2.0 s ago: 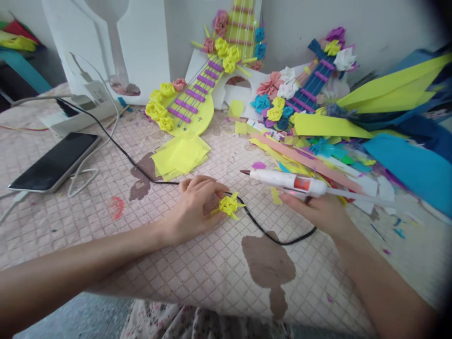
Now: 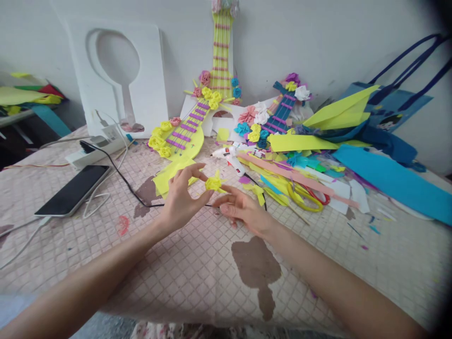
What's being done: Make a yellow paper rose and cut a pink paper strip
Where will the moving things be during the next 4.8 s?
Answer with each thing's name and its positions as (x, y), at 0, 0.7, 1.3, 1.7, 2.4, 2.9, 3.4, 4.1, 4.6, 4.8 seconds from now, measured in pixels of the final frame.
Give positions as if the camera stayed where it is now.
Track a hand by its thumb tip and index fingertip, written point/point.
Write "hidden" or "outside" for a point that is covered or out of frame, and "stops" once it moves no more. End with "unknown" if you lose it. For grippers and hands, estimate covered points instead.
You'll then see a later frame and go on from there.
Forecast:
yellow paper rose: (213, 184) (207, 183) (215, 188) (214, 188) (211, 188) (214, 190) (226, 207) (228, 209) stops
small blue paper scrap: (271, 186) (271, 186) (271, 186) (271, 186) (271, 186) (271, 186) (271, 186) (271, 186) (274, 178) (276, 173)
left hand: (210, 190)/(206, 168) (204, 187)/(200, 168) (210, 193)/(207, 171) (208, 194)/(206, 171) (204, 195)/(200, 171) (207, 198)/(203, 174) (218, 213)/(218, 187) (221, 215)/(223, 190) stops
right hand: (221, 206)/(219, 188) (338, 144)/(329, 157) (245, 189)/(241, 198) (291, 158)/(285, 175) (272, 171)/(263, 172) (271, 185)/(266, 165) (278, 182)/(268, 169) (279, 178)/(275, 170) (273, 183)/(273, 176) (272, 178)/(274, 171)

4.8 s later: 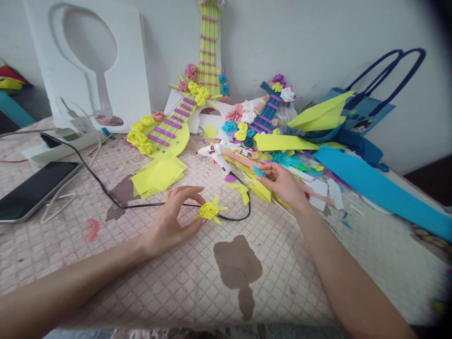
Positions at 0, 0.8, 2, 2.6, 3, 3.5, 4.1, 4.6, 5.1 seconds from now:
thin wooden skewer: (278, 205) (278, 205) (278, 205) (275, 197) (268, 187) (271, 172) (272, 169) (273, 167) (258, 181)
right hand: (257, 177)/(259, 170) (271, 173)/(271, 177) (272, 179)/(270, 181) (270, 188)/(271, 189) (263, 188)/(265, 187) (270, 181)/(272, 177) (243, 200)/(247, 195) (274, 181)/(272, 175) (257, 183)/(259, 185)

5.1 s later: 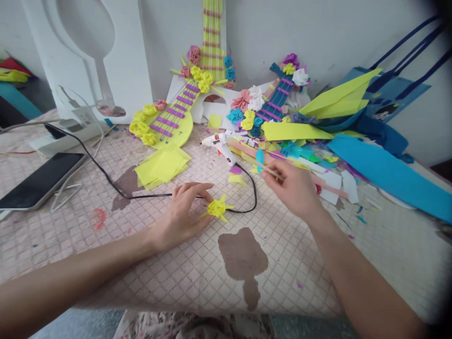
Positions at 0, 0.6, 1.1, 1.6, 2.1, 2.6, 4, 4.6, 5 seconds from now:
yellow paper rose: (218, 208) (214, 209) (189, 173) (198, 183) (224, 230) (221, 221) (217, 217) stops
thin wooden skewer: (267, 169) (248, 176) (235, 198) (239, 189) (250, 180) (254, 178) (269, 188) stops
left hand: (210, 213)/(214, 189) (207, 215)/(213, 188) (186, 180)/(179, 153) (192, 192)/(185, 160) (215, 235)/(226, 207) (213, 227)/(222, 199) (208, 221)/(219, 195) (208, 205)/(208, 181) (246, 196)/(245, 184)
right hand: (264, 174)/(266, 176) (249, 182)/(250, 184) (242, 204)/(245, 207) (243, 192)/(245, 193) (254, 183)/(253, 184) (259, 180)/(258, 178) (242, 204)/(228, 199) (249, 189)/(238, 187) (262, 191)/(245, 171)

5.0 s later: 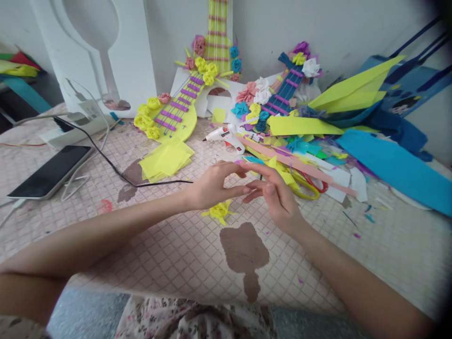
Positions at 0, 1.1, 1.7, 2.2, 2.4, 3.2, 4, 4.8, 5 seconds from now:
yellow paper rose: (219, 211) (218, 209) (216, 206) (216, 203) (224, 195) (222, 196) (223, 192) stops
thin wooden skewer: (273, 184) (273, 184) (273, 184) (273, 184) (273, 184) (273, 184) (256, 176) (238, 178) (227, 189)
left hand: (249, 191)/(249, 179) (200, 210)/(206, 209) (202, 196)/(206, 199) (206, 189)/(212, 187) (218, 196)/(217, 187) (220, 205)/(224, 206) (219, 200)/(221, 203) (214, 194)/(216, 197) (213, 194)/(214, 197)
right hand: (266, 185)/(249, 165) (239, 205)/(226, 201) (236, 207)/(227, 208) (235, 207)/(230, 208) (238, 203)/(235, 205) (230, 206)/(230, 212) (253, 181)/(252, 179) (249, 189)/(242, 183) (236, 203)/(228, 194)

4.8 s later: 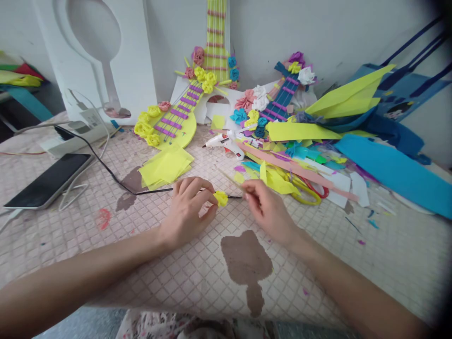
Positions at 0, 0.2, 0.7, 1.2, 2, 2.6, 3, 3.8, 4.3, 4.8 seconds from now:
thin wooden skewer: (239, 186) (228, 197) (227, 204) (280, 222) stops
left hand: (214, 202)/(216, 205) (214, 202)/(214, 204) (214, 204)/(215, 205) (215, 205)/(216, 206) (218, 207)/(221, 206) (220, 208)/(220, 208) stops
right hand: (250, 196)/(243, 190) (236, 210)/(228, 201) (225, 213)/(225, 204) (230, 209)/(226, 206) (228, 209)/(228, 211) stops

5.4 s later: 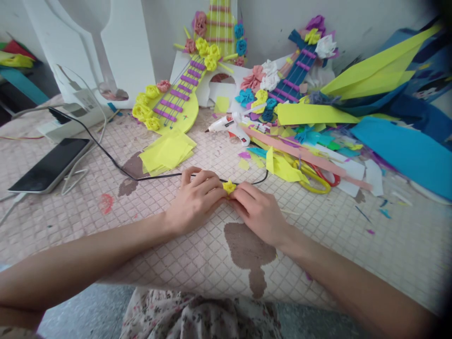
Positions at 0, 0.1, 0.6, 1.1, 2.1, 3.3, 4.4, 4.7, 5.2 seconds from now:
white hot glue gun: (229, 125) (229, 125) (229, 125) (229, 125) (229, 125) (229, 125) (227, 121) (224, 124) (226, 157)
yellow paper rose: (229, 188) (229, 188) (229, 188) (229, 188) (228, 189) (215, 194) (212, 195) (207, 192) (188, 192)
thin wooden skewer: (290, 213) (290, 213) (290, 213) (290, 213) (290, 213) (277, 159) (291, 189) stops
left hand: (226, 196)/(227, 197) (227, 197)/(227, 197) (226, 194)/(225, 196) (227, 196)/(224, 198) (224, 195)/(223, 197) (205, 198)/(210, 201) (204, 197)/(207, 201) (197, 196)/(200, 199) (178, 197)/(184, 200)
right hand: (232, 200)/(231, 203) (233, 199)/(232, 202) (233, 199)/(231, 200) (233, 198)/(233, 202) (233, 200)/(232, 202) (282, 170)/(281, 169) (237, 139)/(240, 130) (225, 135)/(228, 133) (230, 174)/(231, 170)

